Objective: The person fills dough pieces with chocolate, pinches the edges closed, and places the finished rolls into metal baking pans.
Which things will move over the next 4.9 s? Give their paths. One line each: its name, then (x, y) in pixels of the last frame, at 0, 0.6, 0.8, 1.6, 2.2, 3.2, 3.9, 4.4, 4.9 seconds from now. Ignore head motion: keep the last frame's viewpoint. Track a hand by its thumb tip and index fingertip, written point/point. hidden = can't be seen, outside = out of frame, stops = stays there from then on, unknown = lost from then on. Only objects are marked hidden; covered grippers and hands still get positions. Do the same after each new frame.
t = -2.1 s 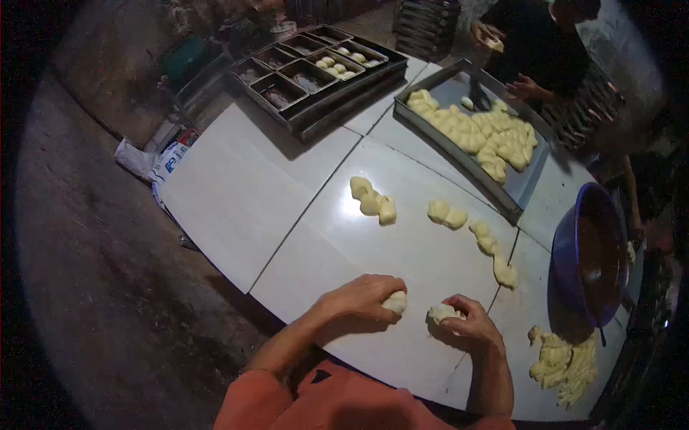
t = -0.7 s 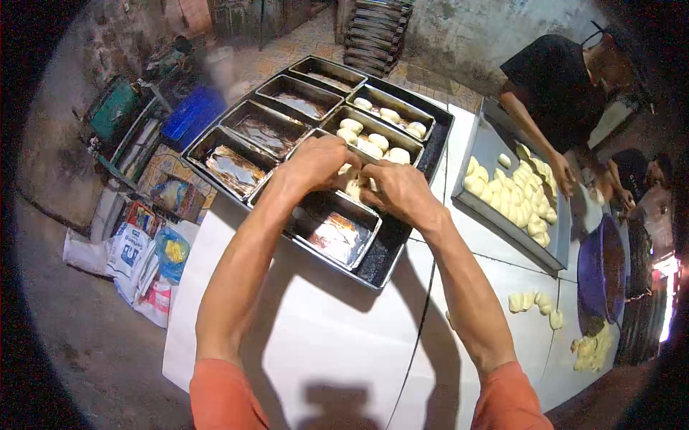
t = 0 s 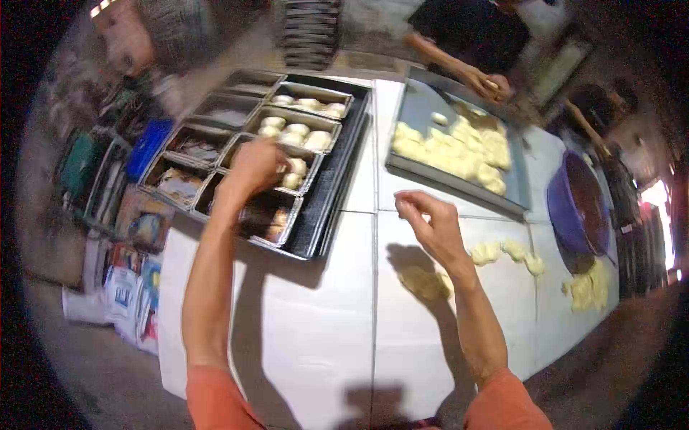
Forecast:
bunch of filled dough rolls: (277, 169) (264, 163) stops
chocolate-stained dough piece: (566, 287) (566, 287) (570, 285) (565, 308) (601, 240) (576, 273) (531, 315) (534, 317) (534, 321)
left hand: (272, 166)/(281, 164) (372, 270)/(376, 240) (515, 318)/(514, 299) (573, 307)/(557, 289) (578, 299)/(572, 287) (573, 270)/(569, 268) (536, 298)/(528, 295) (538, 312)/(530, 306) (545, 321)/(538, 311)
right hand: (400, 202)/(397, 195) (568, 297)/(573, 292) (570, 284)/(574, 279) (571, 303)/(569, 298) (609, 229)/(603, 229) (588, 253)/(582, 255) (536, 303)/(527, 302) (536, 320)/(531, 313) (542, 305)/(537, 308)

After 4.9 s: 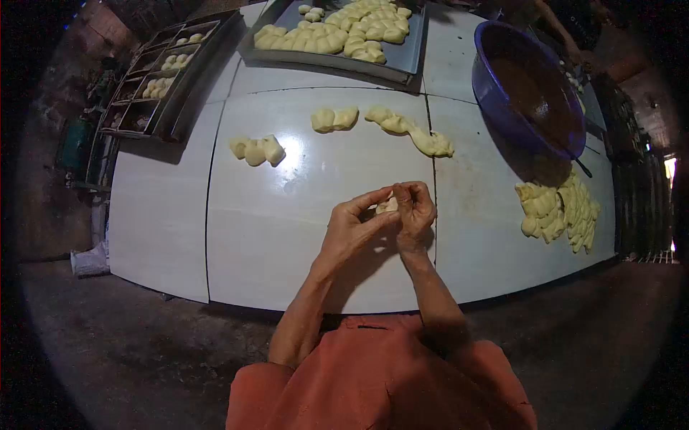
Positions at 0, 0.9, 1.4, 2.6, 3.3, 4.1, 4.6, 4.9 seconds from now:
chocolate-stained dough piece: (388, 205) (384, 224) (395, 212) (392, 214) stops
pale dough piece: (435, 144) (435, 144) (435, 144) (427, 144) (444, 151) (478, 163) (483, 176) (503, 167)
left hand: (393, 203)/(391, 191) (382, 197)/(388, 197) (387, 208)/(393, 201) (394, 201)/(384, 169) (436, 147)/(436, 126) (479, 174)/(475, 131) (484, 161)/(467, 124) (531, 176)/(505, 126)
right hand: (399, 181)/(399, 188) (387, 206)/(385, 205) (391, 219)/(402, 203) (438, 148)/(444, 130) (443, 145)/(442, 143) (487, 164)/(486, 147) (485, 167)/(489, 162) (532, 150)/(524, 146)

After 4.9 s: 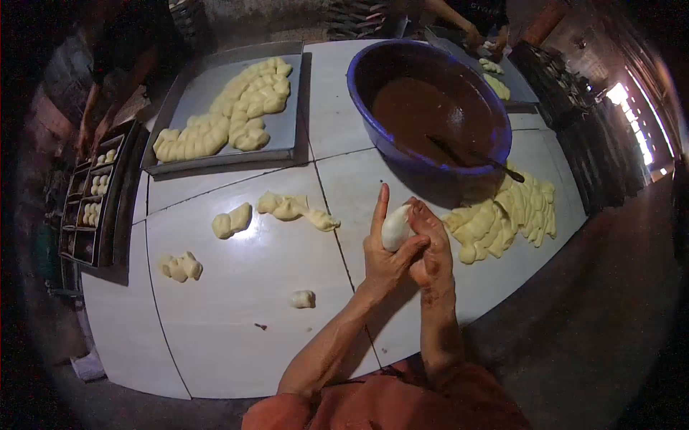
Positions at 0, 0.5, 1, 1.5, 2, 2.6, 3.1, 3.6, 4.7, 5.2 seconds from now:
pale dough piece: (397, 227) (418, 145) (423, 139) (343, 232) (297, 253) (294, 279) (289, 295) (298, 307) stops
pale dough piece: (241, 217) (241, 217) (241, 217) (241, 217) (241, 217) (241, 217) (241, 217) (241, 217) (285, 241) (322, 245)
left hand: (425, 235)/(384, 185) (380, 249)/(375, 231) (372, 245)/(368, 229) (323, 230)/(336, 222) (290, 250)/(290, 237) (282, 270)/(290, 258) (277, 279)/(287, 273) (295, 319)/(281, 289) (226, 232)/(211, 211) (297, 254)/(290, 232)
right hand: (418, 206)/(410, 201) (413, 141)/(414, 139) (408, 121)/(411, 130) (350, 216)/(345, 208) (301, 251)/(300, 245) (285, 267)/(293, 255) (285, 296)/(281, 283) (293, 296)/(294, 293) (279, 236)/(273, 225) (319, 250)/(324, 237)

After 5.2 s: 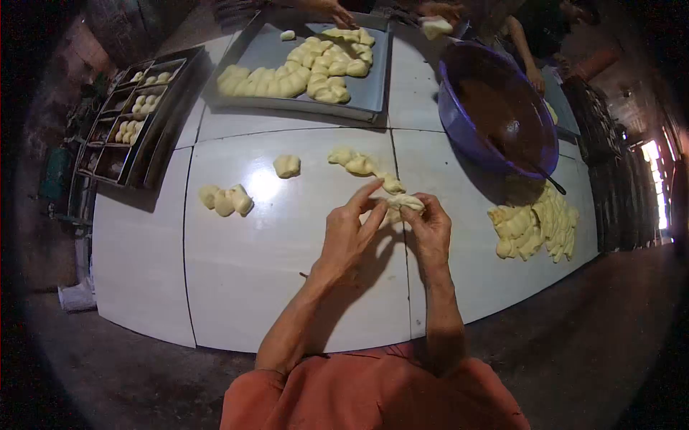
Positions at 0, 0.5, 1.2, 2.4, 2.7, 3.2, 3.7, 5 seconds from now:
pale dough piece: (402, 202) (487, 149) (482, 133) (393, 222) (397, 219) (389, 235) (379, 262) (373, 274)
pale dough piece: (241, 200) (241, 200) (241, 200) (241, 200) (241, 200) (241, 200) (241, 200) (301, 200)
left hand: (385, 203)/(378, 182) (475, 205)/(446, 159) (444, 203)/(435, 192) (398, 204)/(392, 196) (403, 220)/(399, 211) (405, 241)/(399, 225) (379, 248)/(378, 243) (223, 202)/(218, 185)
right hand: (401, 205)/(406, 195) (505, 137)/(499, 133) (480, 120)/(480, 128) (397, 217)/(392, 210) (398, 229)/(401, 214) (410, 224)/(412, 221) (382, 270)/(386, 252) (297, 198)/(297, 190)

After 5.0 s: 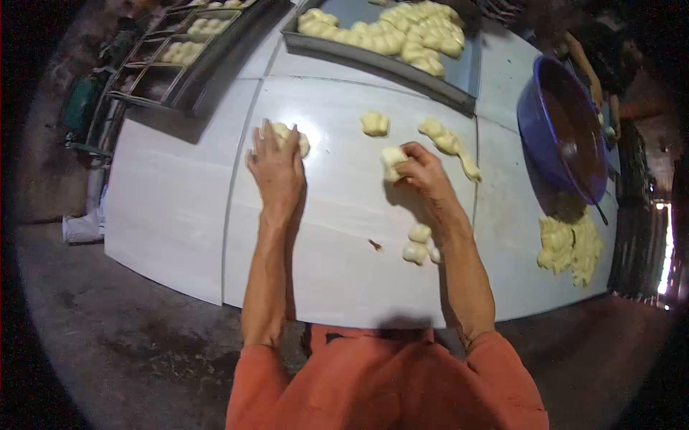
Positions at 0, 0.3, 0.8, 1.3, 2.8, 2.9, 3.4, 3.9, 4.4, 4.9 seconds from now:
pale dough piece: (394, 163) (454, 207) (531, 215) (566, 146) (472, 210) (468, 207) (472, 213) (464, 236) (441, 243) hidden
left hand: (296, 145)/(294, 125) (456, 203)/(450, 193) (547, 228)/(539, 182) (529, 207)/(521, 190) (488, 189)/(479, 182) (482, 184)/(473, 179) (477, 204)/(478, 195) (472, 216)/(459, 198) (427, 257)/(439, 220) (413, 250)/(423, 214)
right hand: (399, 161)/(393, 151) (465, 197)/(461, 183) (543, 210)/(537, 198) (570, 140)/(568, 136) (476, 203)/(473, 192) (477, 214)/(474, 195) (483, 207)/(483, 200) (477, 237)/(481, 221) (444, 260)/(449, 234) (432, 247)/(445, 214)

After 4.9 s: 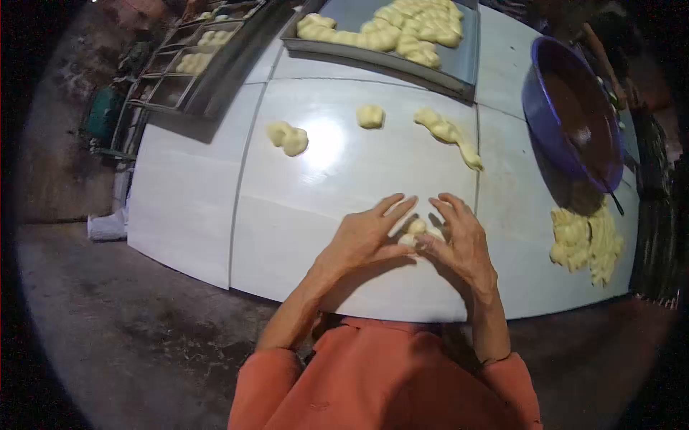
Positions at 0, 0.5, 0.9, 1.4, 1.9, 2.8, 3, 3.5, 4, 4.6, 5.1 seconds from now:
pale dough piece: (294, 141) (289, 137) (387, 174) (500, 198) (584, 137) (547, 173) (500, 188) (438, 196) (430, 200) (427, 230) (481, 258)
left hand: (405, 238)/(413, 200) (271, 135)/(273, 120) (335, 163)/(319, 137) (518, 206)/(496, 144) (531, 217)/(528, 190) (535, 172)/(538, 170) (486, 180)/(489, 178) (443, 181)/(441, 172) (423, 200)/(430, 190) (431, 223)/(428, 217) (393, 208)/(389, 191)
right hand: (421, 234)/(436, 200) (292, 145)/(290, 121) (387, 166)/(383, 150) (503, 199)/(502, 185) (593, 121)/(587, 119) (565, 151)/(557, 147) (523, 185)/(516, 169) (438, 189)/(436, 189) (429, 211)/(435, 195) (434, 206)/(434, 207) (486, 257)/(483, 249)

